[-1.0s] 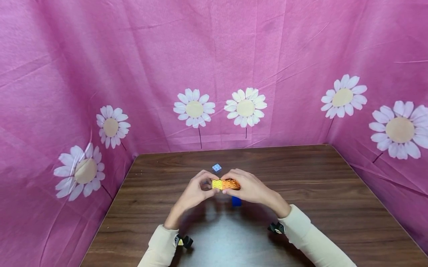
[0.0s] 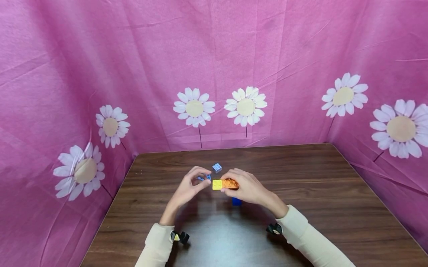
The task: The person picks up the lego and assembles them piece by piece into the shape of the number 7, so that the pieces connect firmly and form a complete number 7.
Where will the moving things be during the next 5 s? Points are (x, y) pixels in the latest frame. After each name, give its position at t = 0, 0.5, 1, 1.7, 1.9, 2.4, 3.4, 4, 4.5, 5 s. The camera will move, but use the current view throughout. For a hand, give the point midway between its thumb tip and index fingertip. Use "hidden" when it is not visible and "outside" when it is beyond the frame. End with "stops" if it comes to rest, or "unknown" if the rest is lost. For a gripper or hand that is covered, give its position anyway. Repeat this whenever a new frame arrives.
small yellow lego piece: (217, 185) (217, 185) (217, 185) (217, 185) (217, 185) (217, 185) (218, 177) (218, 173) stops
long blue lego brick: (205, 178) (204, 178) (204, 178) (204, 178) (203, 177) (204, 171) (217, 165) stops
left hand: (214, 179) (205, 176) (209, 180) (208, 181) (207, 180) (209, 173) (220, 167) stops
right hand: (225, 188) (225, 189) (225, 189) (225, 189) (225, 189) (224, 188) (227, 181) (227, 177) (230, 173) (226, 167)

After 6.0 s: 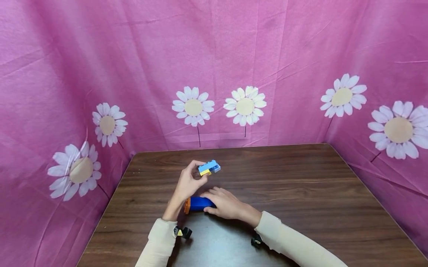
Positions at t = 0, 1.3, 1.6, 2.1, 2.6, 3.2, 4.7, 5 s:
small yellow lego piece: (205, 173) (202, 171) hidden hidden hidden hidden (211, 185) (211, 185)
dark blue lego column with orange top: (201, 204) (210, 198) (217, 190) (228, 189) (231, 190) stops
long blue lego brick: (208, 167) (206, 165) (204, 168) (210, 174) (214, 176) (215, 176) stops
left hand: (211, 172) (213, 168) (211, 168) (218, 175) (224, 178) (226, 179) (226, 176) (226, 175)
right hand: (205, 206) (217, 200) (222, 192) (231, 188) (231, 180) stops

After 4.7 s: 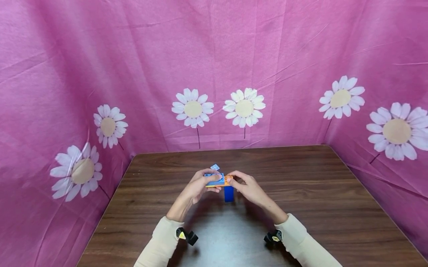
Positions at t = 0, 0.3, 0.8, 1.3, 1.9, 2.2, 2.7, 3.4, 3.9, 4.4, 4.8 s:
small yellow lego piece: (209, 186) (210, 186) (210, 186) (209, 185) (209, 185) (209, 185) (199, 186) (203, 185) (208, 185) stops
long blue lego brick: (215, 179) (215, 180) (215, 180) (214, 178) (214, 178) (214, 178) (202, 179) (207, 179) (213, 178) stops
small pale blue lego brick: (215, 168) (215, 168) (215, 168) (215, 168) (215, 168) (215, 168) (215, 168) (215, 168) (216, 165) (215, 159) (216, 156)
left hand: (225, 176) (224, 176) (224, 176) (214, 169) (214, 169) (216, 169) (219, 172) (218, 171) (220, 168) (219, 161) (221, 158)
right hand: (231, 180) (231, 181) (231, 180) (232, 180) (231, 181) (231, 180) (229, 186) (229, 190) stops

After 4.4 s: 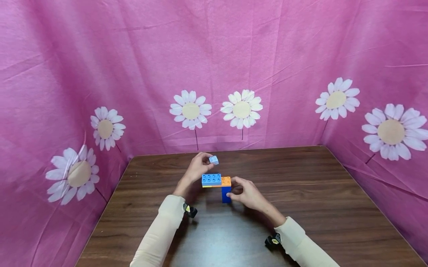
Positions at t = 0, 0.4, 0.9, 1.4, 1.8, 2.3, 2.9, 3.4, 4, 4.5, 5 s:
small yellow lego piece: (207, 186) (207, 186) (207, 186) (207, 187) hidden hidden hidden hidden hidden (210, 182) (214, 175)
long blue lego brick: (211, 179) (211, 179) (212, 179) (213, 181) (215, 177) (215, 178) (215, 178) (215, 178) (215, 178) (215, 175) (217, 169)
small pale blue lego brick: (213, 160) (215, 157) (219, 158) (221, 165) (225, 173) (226, 178) (225, 178) (225, 178) (225, 178) (229, 175) (230, 167)
left hand: (217, 162) (219, 159) (223, 161) (227, 168) (230, 176) (231, 181) (230, 182) (230, 182) (231, 182) (215, 179) (216, 173)
right hand: (230, 192) (230, 192) (230, 192) (230, 192) (230, 192) (230, 192) (230, 192) (230, 192) (230, 192) (233, 189) (239, 184)

